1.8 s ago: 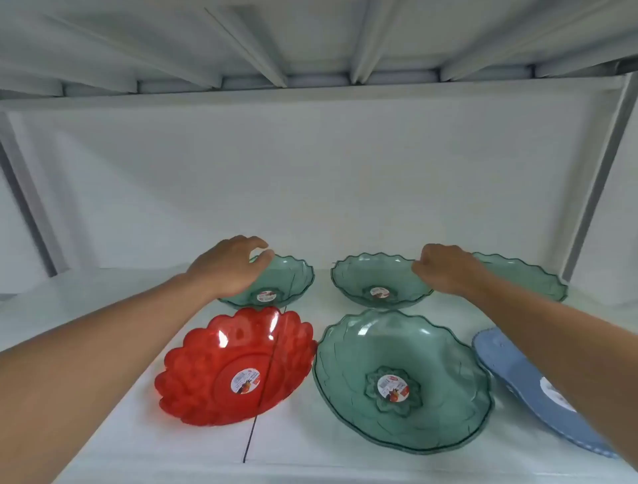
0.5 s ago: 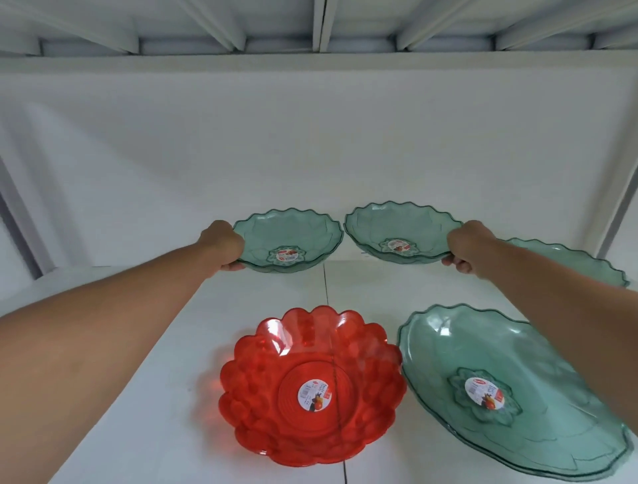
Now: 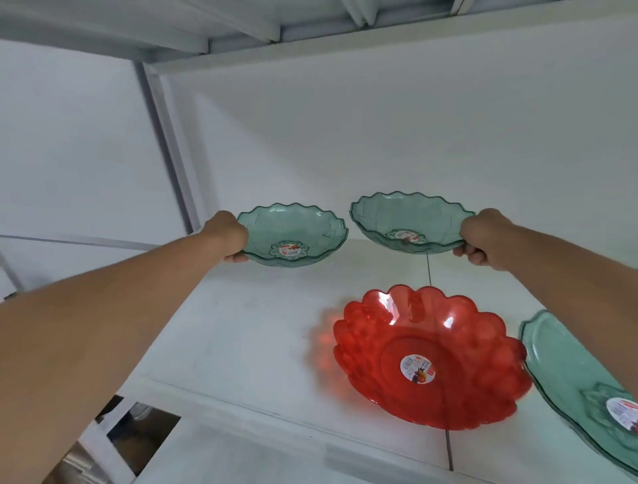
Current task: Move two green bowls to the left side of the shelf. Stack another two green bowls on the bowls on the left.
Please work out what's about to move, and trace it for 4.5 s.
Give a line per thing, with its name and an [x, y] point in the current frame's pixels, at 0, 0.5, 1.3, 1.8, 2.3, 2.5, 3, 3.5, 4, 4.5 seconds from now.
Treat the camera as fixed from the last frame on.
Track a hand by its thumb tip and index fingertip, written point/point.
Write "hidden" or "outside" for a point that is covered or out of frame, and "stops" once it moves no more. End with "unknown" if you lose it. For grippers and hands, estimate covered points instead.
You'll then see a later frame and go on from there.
small green scalloped bowl: [292, 234] [246, 231] [247, 238] [246, 233] stops
small green scalloped bowl: [412, 223] [334, 224] [325, 241] stops
large green scalloped bowl: [590, 394] [590, 394] [590, 394] [590, 394] [590, 394] [590, 394] [590, 394] [590, 394] [590, 394] [550, 336]
left hand: [242, 240]/[247, 239] [196, 234]/[204, 232] [197, 241]/[204, 238] [224, 200]/[227, 190] [379, 220]/[383, 211] [463, 226]/[458, 220] [600, 235]/[582, 231] outside/[615, 266] outside/[607, 337] [562, 285]/[536, 297]
right hand: [473, 237]/[458, 241] [382, 240]/[369, 241] [361, 255]/[351, 258] [368, 218]/[383, 225] [480, 248]/[494, 250] [588, 267]/[600, 259] outside outside outside outside

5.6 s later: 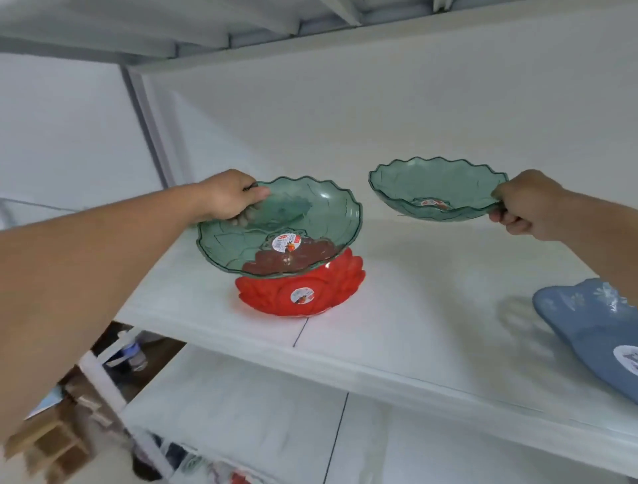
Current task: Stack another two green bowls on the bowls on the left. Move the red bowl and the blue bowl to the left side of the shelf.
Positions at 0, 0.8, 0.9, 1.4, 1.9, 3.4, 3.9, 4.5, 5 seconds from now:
large green scalloped bowl: [280, 227] [103, 239] [98, 242] [118, 250] [128, 211] [212, 210] [199, 206] stops
small green scalloped bowl: [439, 189] [218, 197] [212, 201] [213, 224] [218, 203] [273, 213] stops
left hand: [268, 191]/[257, 208] [83, 210]/[75, 228] [80, 213]/[72, 231] [100, 226]/[95, 239] [114, 194]/[111, 210] [182, 204]/[182, 198] [216, 170]/[225, 163] [287, 206]/[295, 214] [282, 249]/[274, 262]
right hand: [506, 203]/[493, 209] [253, 208]/[244, 210] [246, 211]/[238, 213] [237, 235]/[231, 238] [246, 215]/[232, 216] [300, 215]/[309, 211] [309, 208]/[318, 216] [387, 248]/[404, 261] [396, 282]/[413, 297]

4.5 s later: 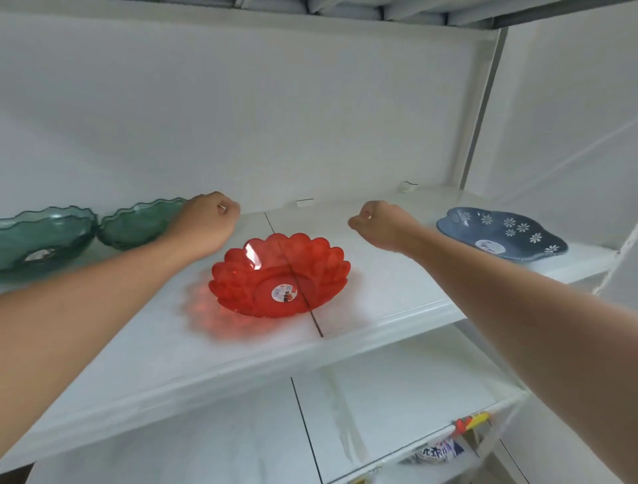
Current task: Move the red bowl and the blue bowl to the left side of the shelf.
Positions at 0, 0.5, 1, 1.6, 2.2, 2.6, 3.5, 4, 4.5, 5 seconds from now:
red scalloped bowl: [280, 275] [280, 275] [339, 244] [415, 226] [337, 229] [166, 286] outside outside outside outside
blue flower-patterned bowl: [500, 236] [500, 236] [500, 236] [500, 236] [434, 219] [328, 237] [173, 278] [153, 284] [158, 297] [160, 306]
left hand: [233, 204]/[235, 212] [242, 253]/[232, 272] [284, 240]/[289, 247] [369, 223]/[373, 227] [271, 236]/[287, 240] [71, 314]/[99, 303] outside outside outside outside
right hand: [357, 218]/[366, 227] [380, 242]/[389, 251] [481, 241]/[484, 253] [570, 232]/[578, 253] [507, 232]/[495, 235] [397, 249]/[392, 252] [237, 287]/[225, 291] [211, 298]/[196, 305] [209, 272]/[223, 301] [148, 239]/[165, 240]

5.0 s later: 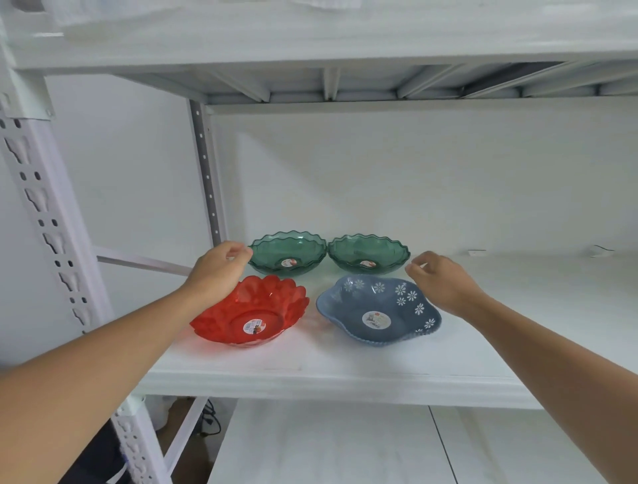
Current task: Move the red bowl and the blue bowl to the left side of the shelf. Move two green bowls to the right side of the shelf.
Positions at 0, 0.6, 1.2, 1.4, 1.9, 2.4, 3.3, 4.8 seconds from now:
small green scalloped bowl: [287, 255] [287, 255] [287, 255] [287, 256] [291, 249] [334, 233] [439, 243] [544, 257]
small green scalloped bowl: [368, 255] [368, 255] [368, 255] [368, 258] [377, 252] [419, 243] [575, 256] outside
large green scalloped bowl: [287, 251] [287, 251] [287, 251] [287, 252] [291, 244] [334, 228] [439, 238] [543, 253]
small green scalloped bowl: [368, 252] [368, 252] [368, 252] [369, 255] [377, 250] [419, 240] [575, 252] outside
left hand: [248, 247]/[249, 247] [244, 223]/[250, 238] [256, 233]/[246, 239] [262, 243]/[255, 255] [258, 248]/[264, 249] [294, 231]/[303, 235] [406, 246]/[408, 250] [522, 235]/[491, 244]
right hand: [410, 264]/[412, 267] [387, 253]/[390, 258] [404, 249]/[415, 249] [405, 259]/[409, 268] [416, 259]/[407, 264] [463, 251]/[451, 255] outside/[616, 269] outside

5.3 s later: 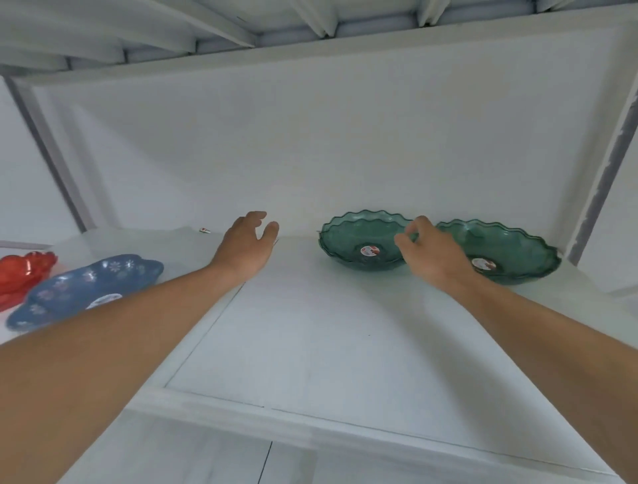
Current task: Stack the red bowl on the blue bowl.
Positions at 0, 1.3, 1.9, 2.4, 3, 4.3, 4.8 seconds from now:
red scalloped bowl: [22, 276] [22, 276] [14, 285] [35, 265] [182, 272] [364, 309] [354, 308]
blue flower-patterned bowl: [88, 291] [88, 291] [83, 292] [103, 277] [222, 318] [540, 353] [534, 348]
left hand: [272, 222]/[265, 214] outside outside outside [94, 271]/[114, 280] [297, 309]/[306, 318] [295, 313]/[303, 319]
right hand: [400, 235]/[407, 236] [99, 280]/[126, 289] [130, 292]/[141, 307] [158, 289]/[155, 295] [308, 364]/[310, 364] outside/[635, 397] [629, 366]/[618, 376]

